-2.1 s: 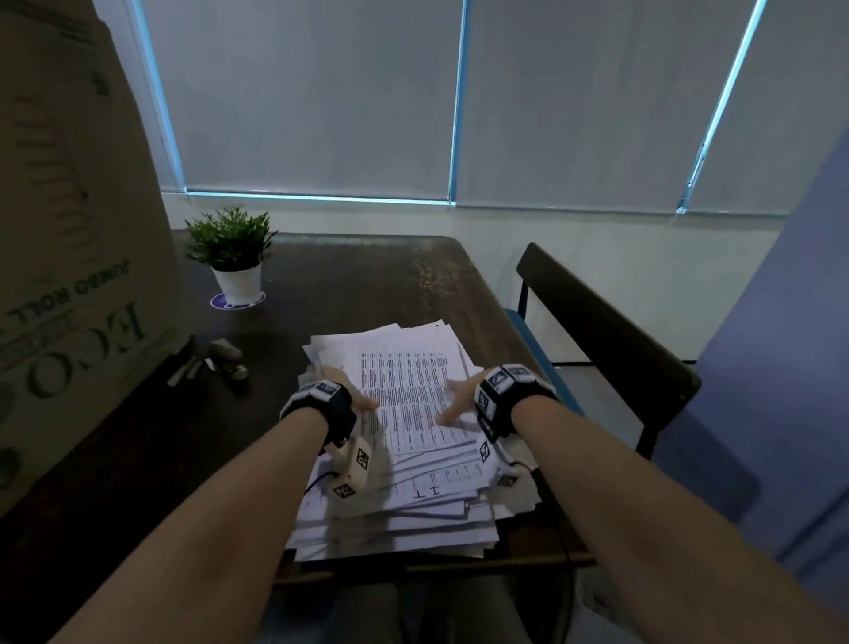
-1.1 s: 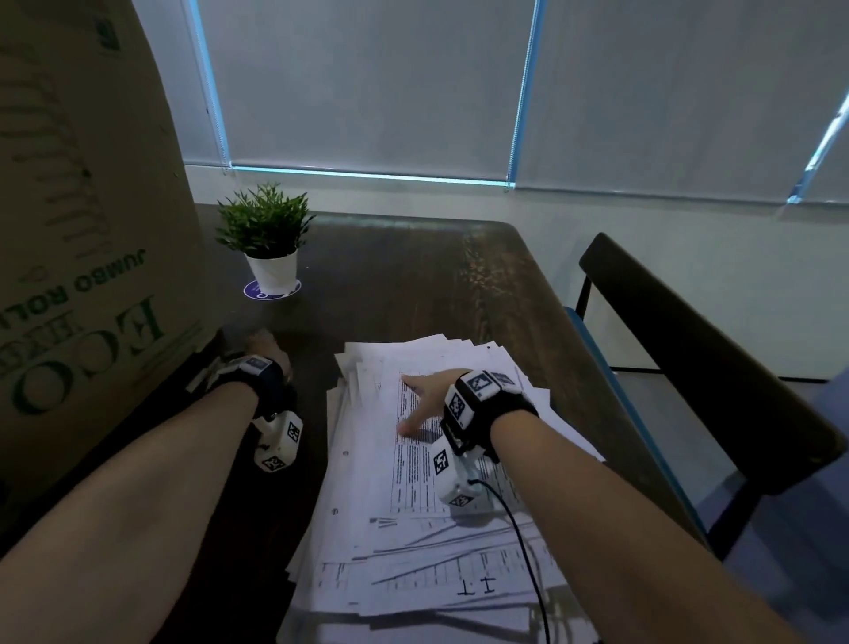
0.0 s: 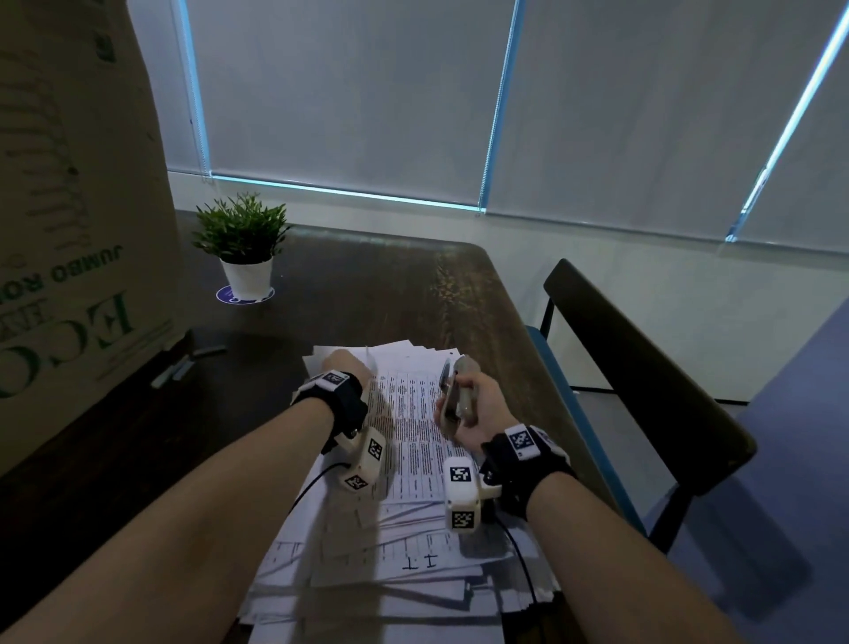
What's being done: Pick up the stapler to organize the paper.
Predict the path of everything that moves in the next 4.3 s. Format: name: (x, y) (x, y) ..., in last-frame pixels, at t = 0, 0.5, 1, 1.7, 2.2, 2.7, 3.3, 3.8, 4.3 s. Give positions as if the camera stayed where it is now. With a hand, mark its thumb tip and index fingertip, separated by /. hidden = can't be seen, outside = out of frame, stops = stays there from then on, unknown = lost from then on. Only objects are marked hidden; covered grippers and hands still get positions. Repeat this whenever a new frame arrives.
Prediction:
grey metal stapler: (459, 386) (421, 409) (414, 414) (397, 389) (419, 396) (453, 410) (508, 413) (465, 402) (508, 416)
paper set with dense printed table: (414, 428) (446, 493) (437, 503) (439, 502) (433, 500) (442, 501) (442, 486) (427, 489) (439, 494)
left hand: (366, 381)/(354, 370) (408, 444)/(381, 386) (410, 453)/(379, 388) (411, 454)/(377, 388) (428, 404)/(409, 378) (428, 416)/(427, 405) (409, 408)/(370, 399) (386, 415)/(371, 403) (384, 423)/(370, 409)
right hand: (452, 381)/(444, 391) (423, 414)/(424, 407) (415, 423)/(417, 417) (393, 399)/(397, 373) (421, 405)/(429, 357) (446, 434)/(456, 426) (488, 403)/(487, 401) (446, 404)/(435, 397) (488, 415)/(488, 413)

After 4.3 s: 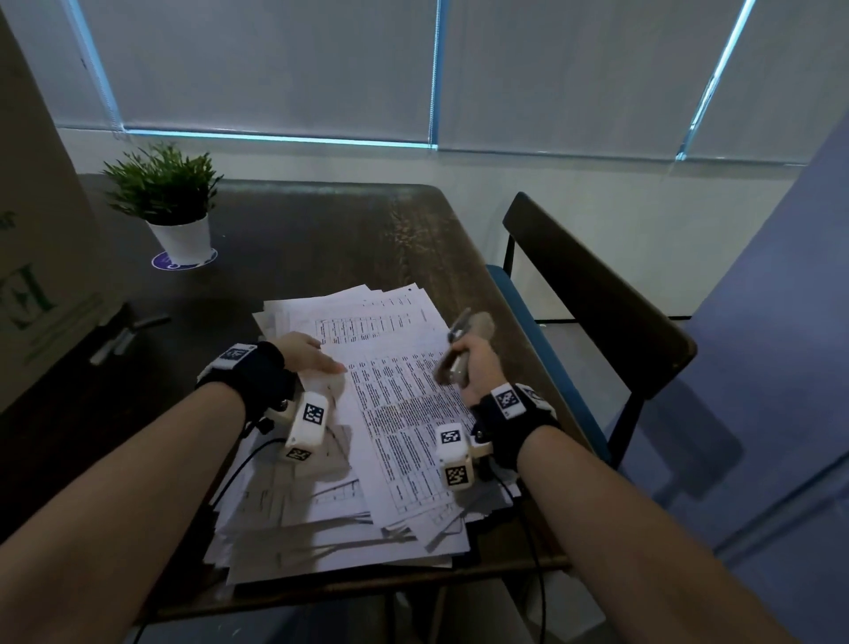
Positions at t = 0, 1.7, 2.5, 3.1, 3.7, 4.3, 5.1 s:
grey metal stapler: (463, 345) (411, 340) (410, 340) (386, 319) (374, 324) (354, 328) (358, 331)
paper set with dense printed table: (405, 428) (298, 251) (301, 275) stops
paper set with printed table: hidden (357, 387) (357, 387) (375, 395) (381, 402) (374, 410) (373, 420)
left hand: (343, 369)/(329, 358) (271, 260)/(275, 262) (299, 322)/(284, 305) (327, 335)/(330, 329) (332, 335)/(333, 339) (340, 338)/(333, 348) (335, 343)/(339, 349)
right hand: (447, 348)/(448, 348) (406, 336)/(397, 335) (405, 335)/(394, 336) (379, 321)/(379, 316) (367, 333)/(378, 315) (363, 330)/(364, 322) (362, 338)/(361, 336)

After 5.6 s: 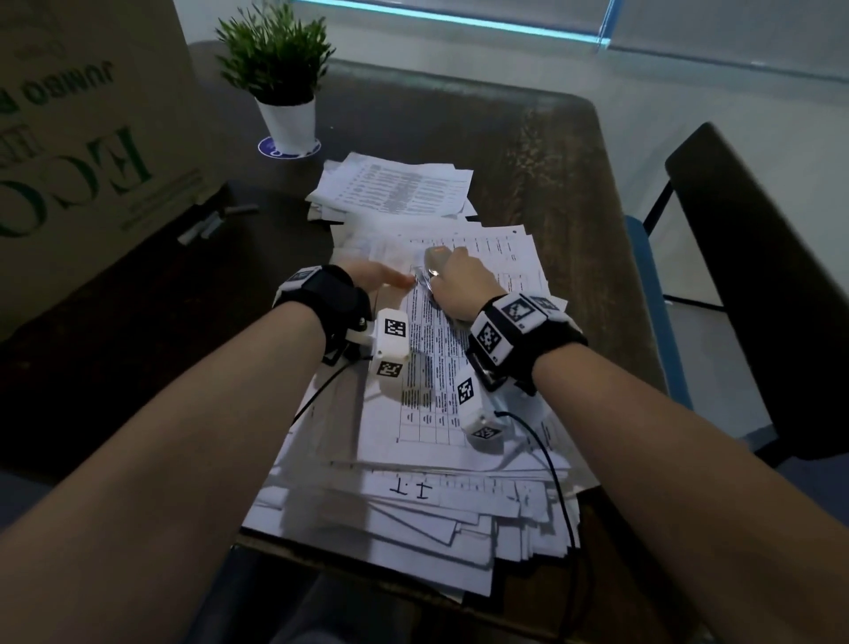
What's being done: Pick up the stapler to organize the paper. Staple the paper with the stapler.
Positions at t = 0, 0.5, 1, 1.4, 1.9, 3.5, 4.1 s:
grey metal stapler: (434, 267) (435, 271) (429, 269) (422, 267) (522, 314) (498, 279) (499, 272)
paper set with printed table: (427, 372) (431, 372) (436, 374) (435, 376) (450, 358) (390, 187) (390, 187)
left hand: (428, 289)/(398, 294) (414, 285)/(405, 297) (420, 287)/(392, 286) (417, 292)/(403, 291) (422, 307)/(409, 301) (407, 218)/(398, 222) (383, 247)/(380, 249)
right hand: (429, 269)/(436, 267) (433, 275)/(439, 276) (425, 273)/(431, 277) (426, 266)/(413, 265) (539, 298)/(517, 284) (502, 261)/(491, 263) (505, 257)/(496, 258)

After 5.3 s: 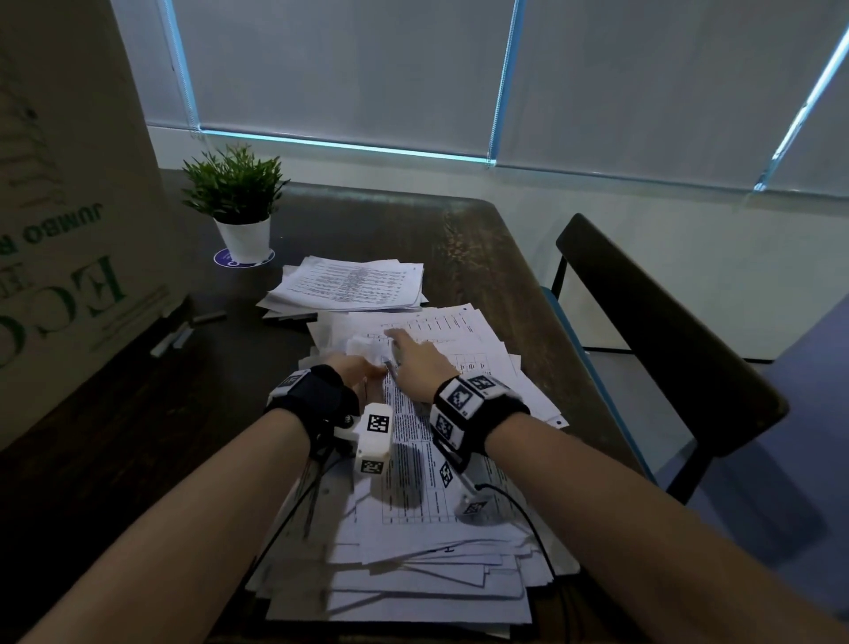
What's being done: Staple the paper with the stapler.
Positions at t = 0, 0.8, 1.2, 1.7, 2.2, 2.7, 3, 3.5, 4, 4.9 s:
grey metal stapler: (394, 356) (503, 366) (493, 328) (472, 349) (469, 351) (475, 349) (474, 349) (450, 355) (427, 363) (398, 374)
paper set with printed text columns: (414, 445) (425, 431) (408, 345) (379, 312) (353, 284) stops
printed table sheets with handwritten IT: (437, 523) (437, 523) (437, 523) (437, 523) (437, 523) (437, 523) (437, 523) (422, 459) (422, 464) (416, 477)
left hand: (388, 377)/(380, 377) (388, 402)/(376, 399) (370, 324)/(353, 318) unknown
right hand: (390, 363)/(388, 338) (519, 365)/(535, 345) (505, 322)/(517, 305) (478, 341)/(491, 323) (476, 341)/(489, 325) (483, 342)/(480, 338) (482, 339)/(482, 333) (448, 341)/(450, 325) (421, 361)/(413, 322) (396, 367)/(391, 342)

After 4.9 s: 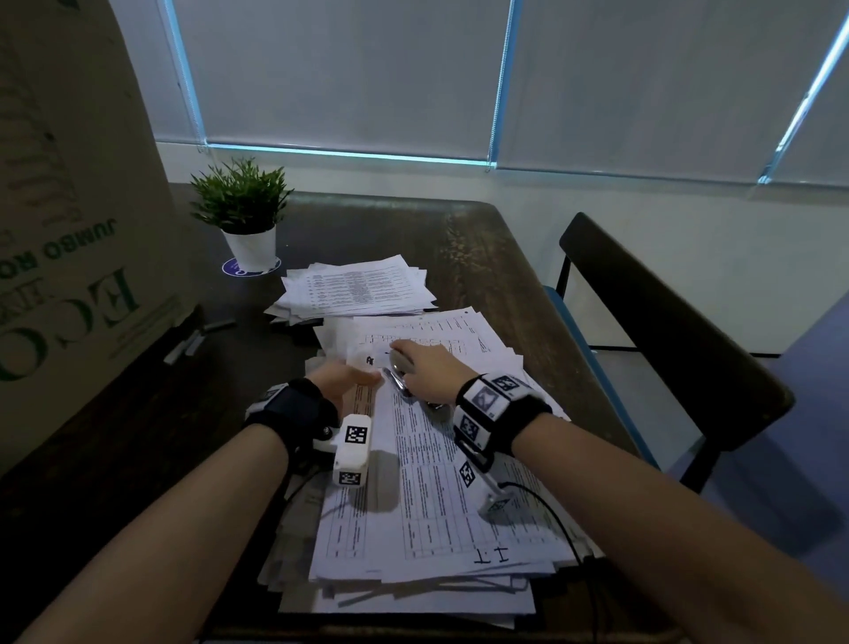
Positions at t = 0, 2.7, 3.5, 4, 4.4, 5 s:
grey metal stapler: (402, 374) (465, 351) (465, 337) (521, 327) (482, 344) (461, 326)
printed table sheets with handwritten IT: (418, 471) (369, 284) stops
paper set with black redaction marks: hidden (404, 452) (425, 438) (430, 427) (412, 401) (425, 410)
left hand: (379, 380)/(382, 378) (336, 297)/(332, 303) (387, 342)/(399, 357) (363, 356)/(366, 348) (355, 313)/(361, 310) (396, 341)/(407, 340)
right hand: (399, 368)/(395, 344) (467, 332)/(458, 340) (459, 317)/(461, 319) (516, 308)/(525, 317) (476, 322)/(481, 339) (452, 311)/(464, 317)

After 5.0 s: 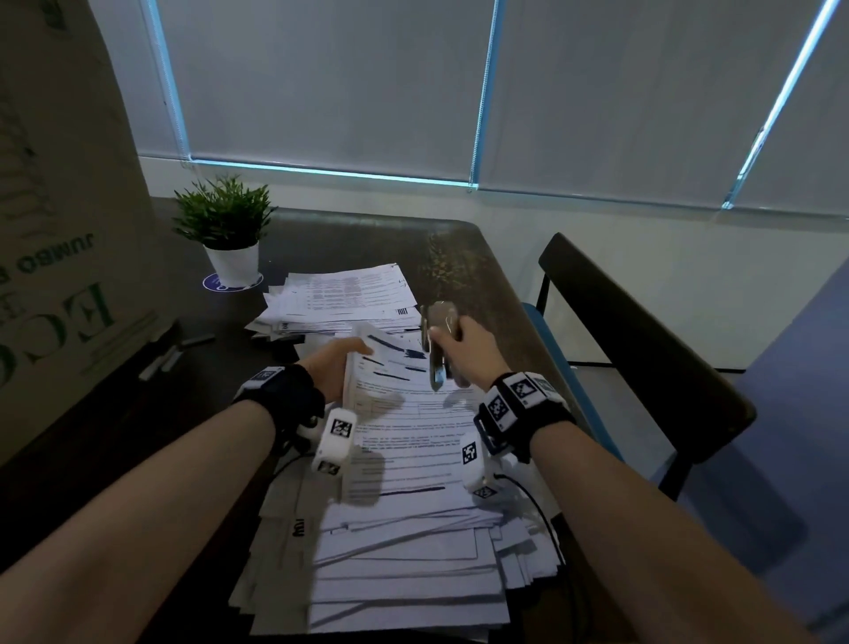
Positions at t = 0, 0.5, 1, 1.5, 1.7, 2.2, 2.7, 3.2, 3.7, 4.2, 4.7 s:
grey metal stapler: (440, 343) (424, 386) (428, 393) (403, 378) (399, 380) (464, 377) (474, 348) (448, 371) (450, 368) (452, 371) (423, 368)
paper set with black redaction marks: (405, 425) (423, 464) (434, 465) (428, 468) (426, 468) (428, 460) (384, 306) (367, 291) (371, 306) (362, 307) (362, 307)
printed table sheets with handwritten HR: hidden hidden hidden hidden hidden hidden (382, 424) (382, 424) (382, 424) (382, 424) (404, 449)
left hand: (376, 357)/(387, 356) (373, 390)/(380, 389) (394, 387)/(386, 379) (392, 388)/(382, 382) (391, 389)/(382, 382) (386, 391)/(378, 388) (329, 294)/(307, 314) (321, 303)/(326, 290) (329, 302)/(299, 293) (341, 340)/(346, 336) (368, 384)/(362, 379)
right hand: (431, 328)/(443, 333) (422, 385)/(413, 359) (420, 382)/(410, 364) (404, 380)/(399, 357) (406, 383)/(395, 378) (481, 368)/(477, 347) (479, 342)/(467, 340) (458, 357)/(449, 353) (457, 355)/(452, 353) (462, 356)/(452, 357) (413, 366)/(417, 333)

